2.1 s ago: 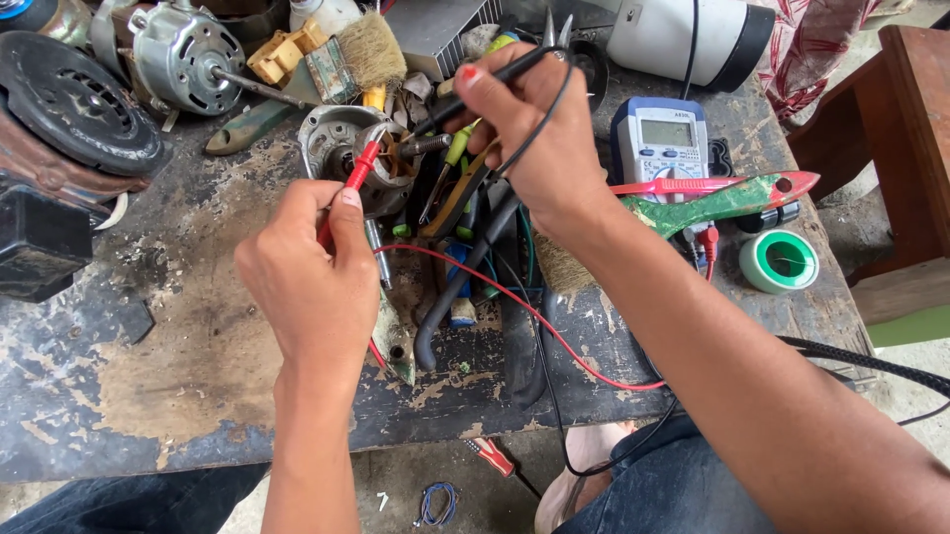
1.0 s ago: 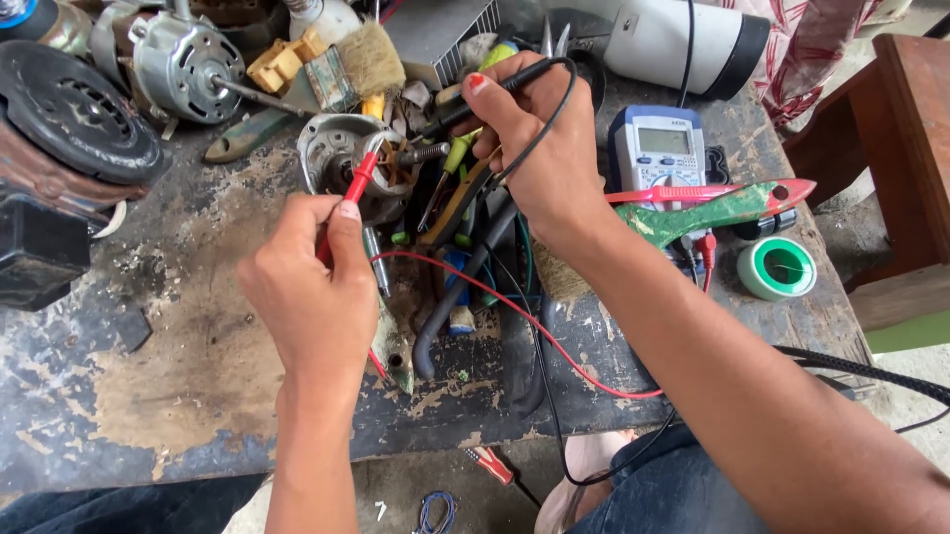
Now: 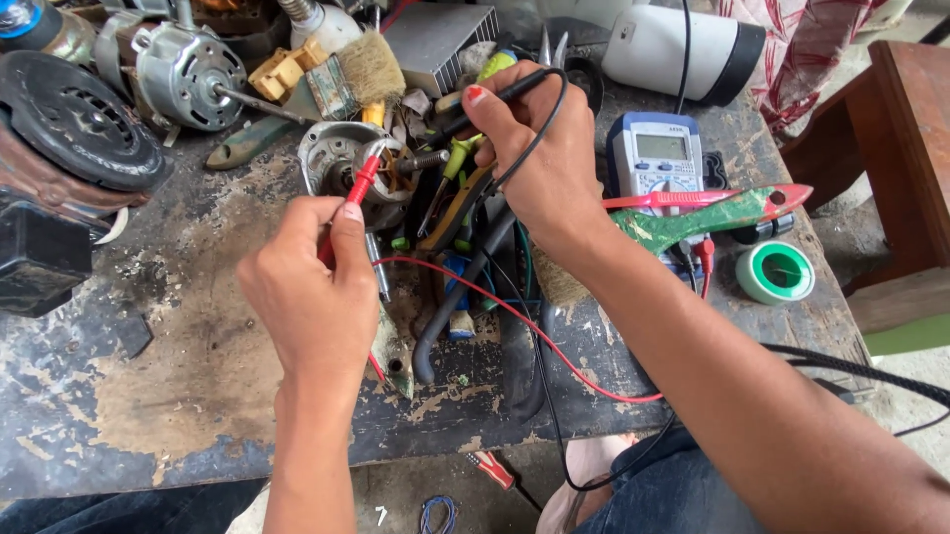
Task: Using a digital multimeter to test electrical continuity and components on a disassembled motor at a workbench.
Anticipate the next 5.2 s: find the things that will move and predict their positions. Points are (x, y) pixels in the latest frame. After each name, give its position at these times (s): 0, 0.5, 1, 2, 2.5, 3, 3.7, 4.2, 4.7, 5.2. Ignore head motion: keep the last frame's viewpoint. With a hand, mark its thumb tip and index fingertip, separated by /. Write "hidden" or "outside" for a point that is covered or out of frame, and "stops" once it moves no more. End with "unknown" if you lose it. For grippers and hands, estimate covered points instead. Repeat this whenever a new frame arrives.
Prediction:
red multimeter probe: (355, 196) (356, 197) (346, 199) (339, 198) (335, 195) (353, 207) (337, 198) (350, 207) stops
left hand: (347, 207)/(355, 220) (349, 207)/(359, 219) (338, 209)/(344, 218) (331, 210)/(339, 216) (325, 208)/(334, 216) (346, 218)/(353, 229) (330, 210)/(337, 220) (345, 215)/(353, 224) (348, 216)/(355, 228) (349, 217)/(355, 231)
right hand: (471, 91)/(477, 106) (466, 100)/(469, 116) (463, 98)/(460, 107) (457, 94)/(462, 111) (471, 81)/(474, 95) (462, 88)/(473, 105) (465, 86)/(467, 100) (467, 89)/(475, 105) (456, 104)/(457, 109) (467, 96)/(469, 109)

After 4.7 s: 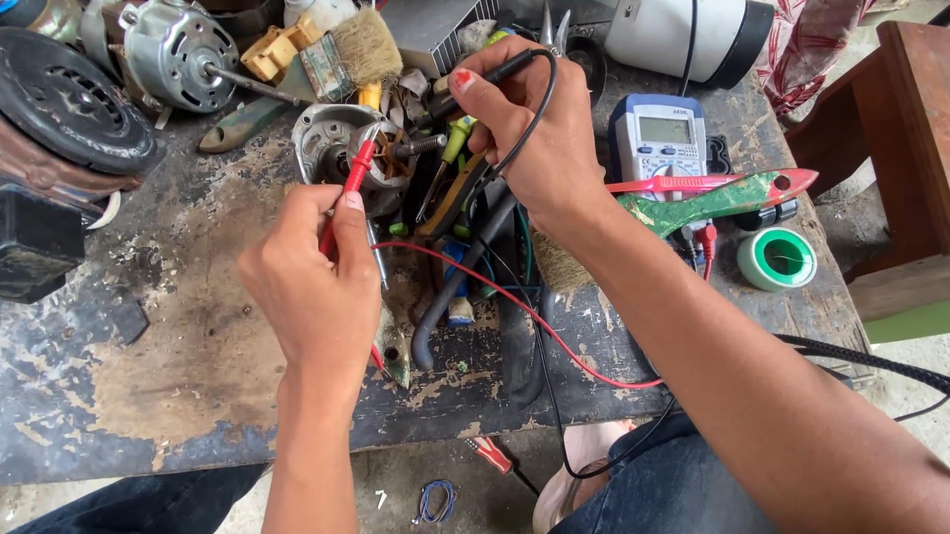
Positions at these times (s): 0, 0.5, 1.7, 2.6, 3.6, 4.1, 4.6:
red multimeter probe: (352, 184) (352, 185) (345, 185) (335, 168) (362, 252) (338, 191) (335, 177)
black multimeter probe: (475, 89) (478, 88) (478, 85) (475, 75) (451, 51) (462, 70) (450, 79)
left hand: (345, 196)/(352, 209) (347, 197)/(353, 212) (340, 197)/(350, 212) (328, 180)/(340, 192) (354, 282)/(407, 277) (338, 207)/(341, 211) (335, 183)/(334, 187)
right hand: (457, 78)/(457, 84) (468, 70)/(470, 84) (464, 72)/(464, 81) (457, 62)/(458, 74) (433, 31)/(443, 39) (452, 50)/(462, 61) (442, 61)/(439, 75)

